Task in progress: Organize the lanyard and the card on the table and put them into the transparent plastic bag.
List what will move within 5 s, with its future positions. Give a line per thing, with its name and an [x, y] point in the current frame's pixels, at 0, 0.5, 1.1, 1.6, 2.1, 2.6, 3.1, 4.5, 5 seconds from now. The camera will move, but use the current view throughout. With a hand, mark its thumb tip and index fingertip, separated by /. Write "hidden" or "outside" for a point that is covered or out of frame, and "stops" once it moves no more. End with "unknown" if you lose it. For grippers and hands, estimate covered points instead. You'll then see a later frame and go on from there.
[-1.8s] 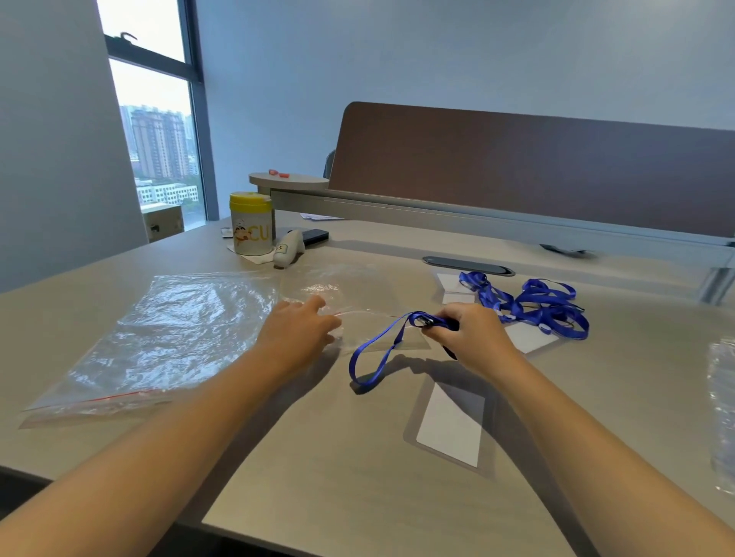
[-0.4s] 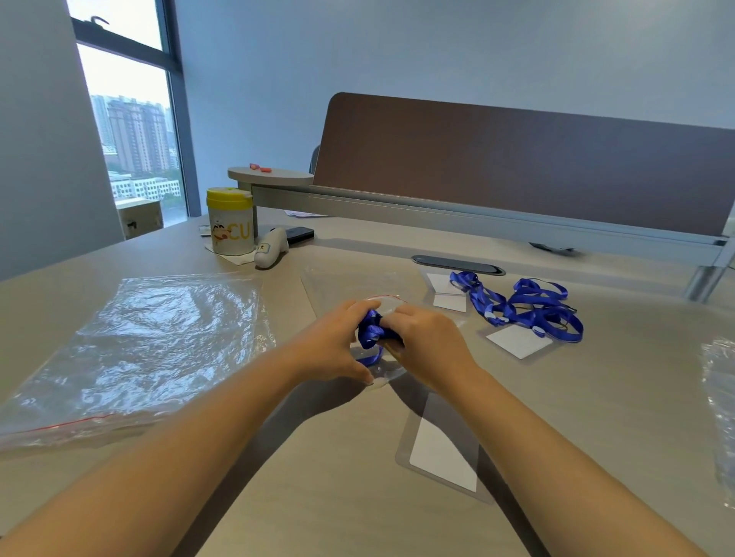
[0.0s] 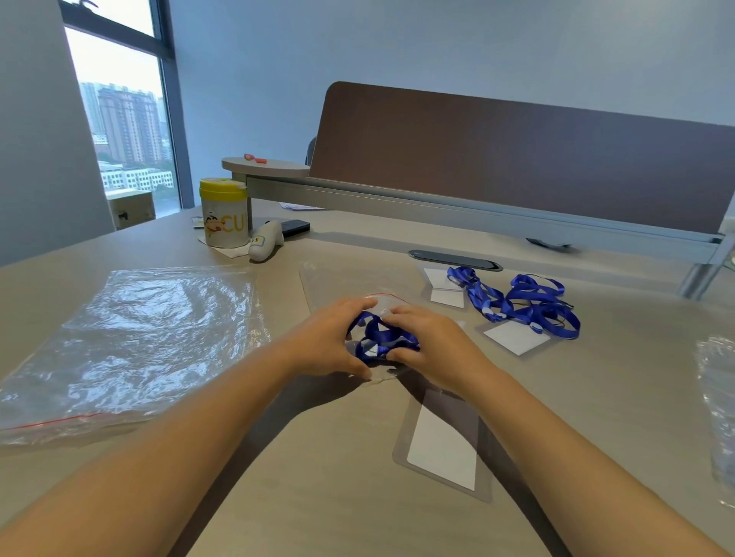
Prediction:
blue lanyard: [378, 339] [373, 337] [390, 342] [395, 341] [392, 336] [389, 336] [373, 316] [449, 340] [538, 385]
white card in clear sleeve: [444, 443] [444, 443] [441, 436] [478, 388] [439, 356] [421, 356] [381, 330] [444, 326] [492, 347]
transparent zip bag: [365, 308] [360, 304] [376, 319] [379, 319] [377, 313] [379, 312] [372, 306] [460, 290] [524, 266]
left hand: [376, 370]/[380, 295] [375, 367]/[384, 300] [380, 364]/[389, 302] [383, 365]/[389, 292] [385, 366]/[391, 288] [385, 368]/[394, 291] [389, 366]/[398, 291] [377, 231]/[389, 236] [434, 218]/[441, 221]
right hand: [383, 341]/[373, 303] [377, 351]/[367, 326] [422, 475]/[420, 373] [468, 383]/[449, 370] [483, 353]/[468, 341] [455, 364]/[441, 354] [400, 343]/[390, 323] [547, 221]/[546, 235] [609, 217]/[602, 232]

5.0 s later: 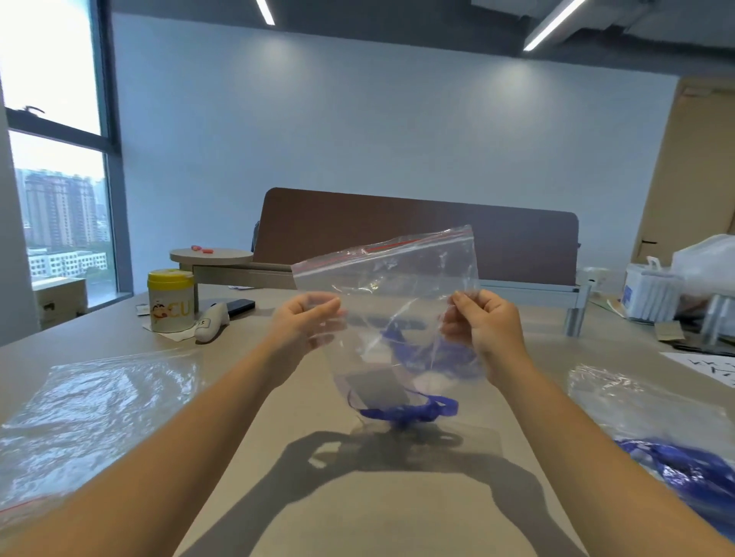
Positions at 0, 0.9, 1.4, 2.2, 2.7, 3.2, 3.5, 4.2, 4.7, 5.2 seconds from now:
blue lanyard: [404, 409] [706, 487] [669, 498] [630, 452] stops
white card in clear sleeve: [380, 388] [640, 427] [621, 447] [621, 427] stops
transparent zip bag: [393, 330] [693, 423] [665, 471] [643, 433] stops
white card in clear sleeve: [435, 383] [435, 383] [435, 383] [429, 383] [440, 419] [375, 406] [383, 402] [382, 403] [365, 404] [349, 405]
blue lanyard: [455, 363] [455, 363] [455, 363] [455, 363] [455, 363] [455, 363] [454, 367] [443, 372] [427, 380] [390, 409]
blue lanyard: [450, 343] [450, 343] [450, 343] [450, 343] [450, 343] [450, 343] [450, 343] [450, 343] [447, 346] [418, 400]
left hand: [340, 299]/[346, 301] [610, 317]/[609, 322] [599, 378]/[573, 365] [383, 389]/[375, 369] [426, 392]/[412, 363] [372, 387]/[366, 354] [395, 402]/[384, 379] [398, 405]/[387, 383] [376, 409]/[370, 395] [343, 418]/[339, 398]
right hand: [455, 290]/[448, 301] outside [706, 418]/outside [430, 398]/[437, 383] [441, 380]/[435, 380] [443, 385]/[444, 375] [446, 389]/[452, 391] [441, 388]/[441, 388] [438, 368]/[436, 361] [409, 360]/[405, 349]

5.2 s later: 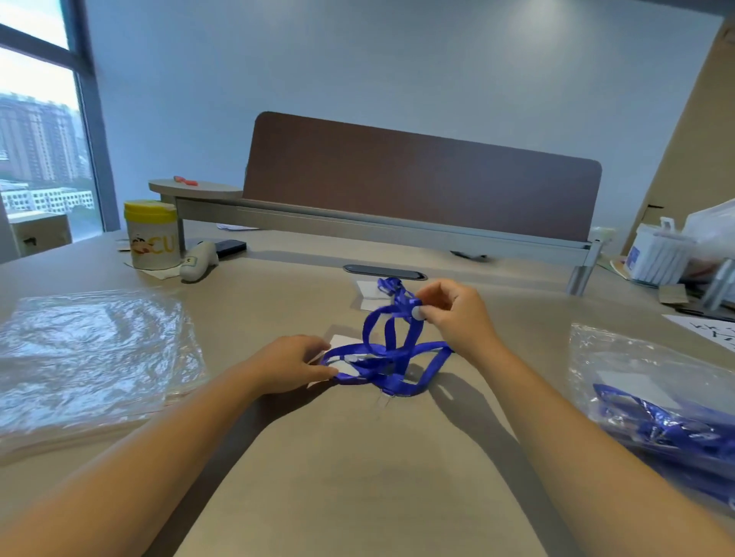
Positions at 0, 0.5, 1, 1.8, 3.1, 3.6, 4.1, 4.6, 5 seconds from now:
white card in clear sleeve: [345, 353] hidden hidden [341, 367] [341, 367] [337, 359] [364, 359] stops
blue lanyard: [388, 358] [394, 363] [383, 364] [325, 339] [367, 309] [318, 331] [305, 361] stops
transparent zip bag: [92, 362] [92, 362] [92, 362] [92, 362] [92, 362] [92, 362] [92, 362] [102, 354] [151, 344]
blue lanyard: [416, 350] [448, 329] [444, 341] [437, 337] [435, 316] [441, 324] stops
left hand: [338, 365]/[334, 344] [393, 356]/[388, 316] [379, 350]/[371, 346] [381, 353]/[393, 331] [362, 319]/[363, 317] [322, 365]/[305, 321] [319, 360]/[313, 312] [82, 426]/[93, 404] [167, 342]/[166, 339]
right hand: [412, 308]/[409, 296] [424, 353]/[434, 342] [419, 383]/[417, 381] [408, 363]/[398, 343] [414, 311]/[417, 301] [340, 372]/[348, 337] [348, 364]/[359, 327] [224, 383]/[239, 347] [200, 339]/[209, 305]

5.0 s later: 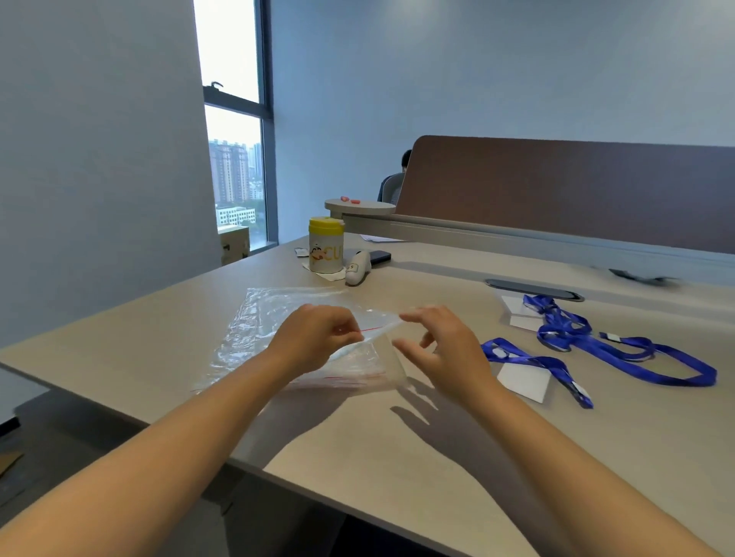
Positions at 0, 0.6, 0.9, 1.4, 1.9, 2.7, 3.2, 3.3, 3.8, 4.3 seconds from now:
blue lanyard: [532, 362] [532, 362] [532, 362] [532, 362] [509, 271] [490, 287] [487, 300] [487, 302] [523, 157] [506, 97]
transparent zip bag: [327, 333] [400, 338] [408, 317] [426, 307] [433, 317] [431, 323] [429, 325] [428, 325] [439, 309] [457, 301]
left hand: [361, 331]/[357, 329] [387, 329]/[398, 328] [404, 336]/[408, 282] [428, 335]/[418, 272] [447, 331]/[439, 280] [429, 338]/[425, 282] [426, 345]/[423, 286] [425, 346]/[423, 286] [431, 324]/[439, 268] [451, 301]/[453, 260]
right hand: [390, 332]/[393, 305] [473, 320]/[472, 322] [497, 303]/[499, 288] [515, 355]/[530, 341] [502, 344]/[507, 349] [470, 329]/[486, 348] [465, 366]/[468, 341] [471, 367]/[467, 344] [498, 282]/[488, 273] [492, 188]/[489, 177]

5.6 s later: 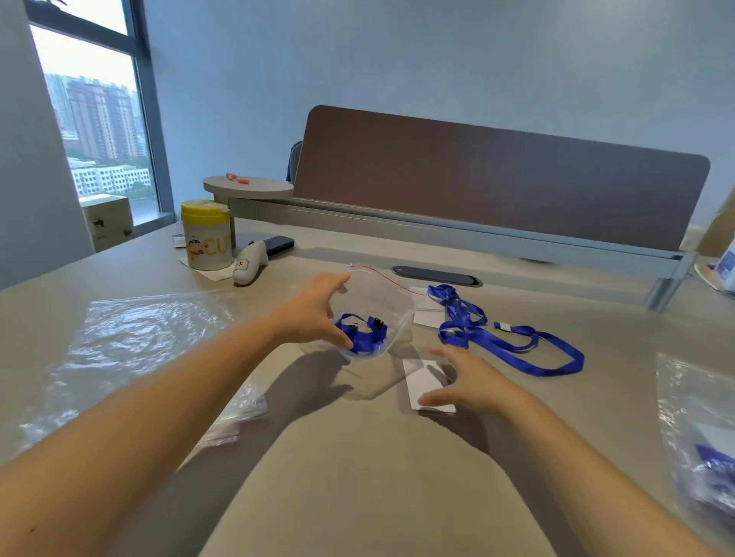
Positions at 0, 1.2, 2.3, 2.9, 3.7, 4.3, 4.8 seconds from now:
white card in clear sleeve: [428, 385] [490, 294] [379, 324] [357, 329] [425, 347] [444, 385] outside
blue lanyard: [362, 333] [371, 327] [340, 327] [336, 327] [411, 391] [427, 425] outside
transparent zip bag: [363, 316] [384, 311] [366, 297] [358, 296] [422, 278] [483, 320] outside
left hand: [355, 341]/[353, 270] [370, 334]/[366, 268] [374, 296]/[377, 240] [359, 315]/[364, 240] [360, 223]/[364, 223] [387, 260]/[395, 270] [664, 204]/[664, 232]
right hand: [414, 397]/[417, 344] [515, 285]/[518, 279] [407, 299]/[408, 283] [415, 288]/[413, 287] [498, 144]/[527, 121] [550, 272]/[546, 288] outside

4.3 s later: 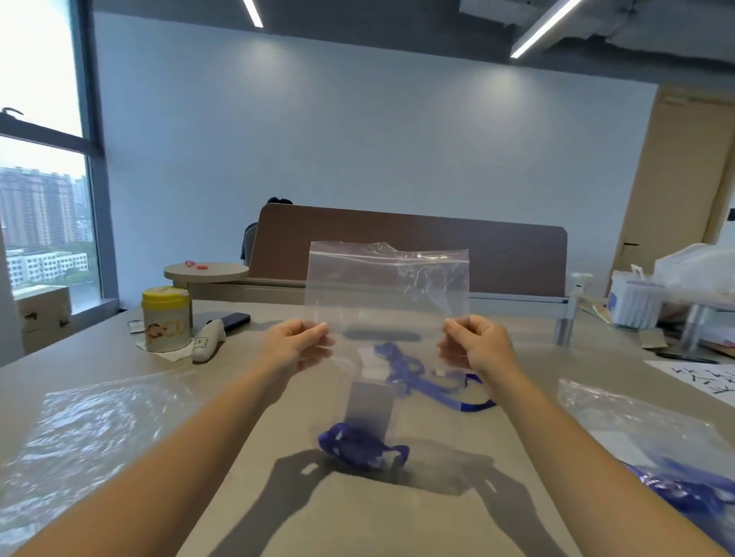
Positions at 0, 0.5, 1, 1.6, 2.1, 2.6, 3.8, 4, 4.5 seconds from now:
white card in clear sleeve: [369, 410] [532, 377] [608, 427] [605, 443] hidden hidden hidden hidden hidden
blue lanyard: [361, 446] [551, 453] [613, 475] [606, 480] [628, 463] stops
transparent zip bag: [387, 358] [585, 342] [652, 428] [647, 460] [614, 424] stops
blue lanyard: [442, 393] [442, 393] [442, 393] [442, 393] [442, 393] [439, 387] [446, 369] [440, 365] [393, 452]
white card in clear sleeve: [376, 373] [376, 373] [376, 373] [376, 373] [376, 373] [377, 373] [352, 380] [355, 407] [320, 448]
left hand: [326, 324]/[333, 331] [495, 272]/[495, 290] [583, 358]/[581, 363] [575, 395]/[556, 366] [422, 398]/[416, 390] [378, 384]/[372, 362] [348, 377]/[351, 373] [340, 411]/[346, 406] [304, 470]/[309, 454]
right hand: [443, 322]/[440, 333] [661, 249]/[658, 268] [710, 369]/[726, 387] [677, 404]/[694, 388] [488, 394]/[487, 384] [428, 387]/[431, 383] [435, 322]/[434, 326] [425, 302]/[424, 308] [386, 427]/[378, 409]

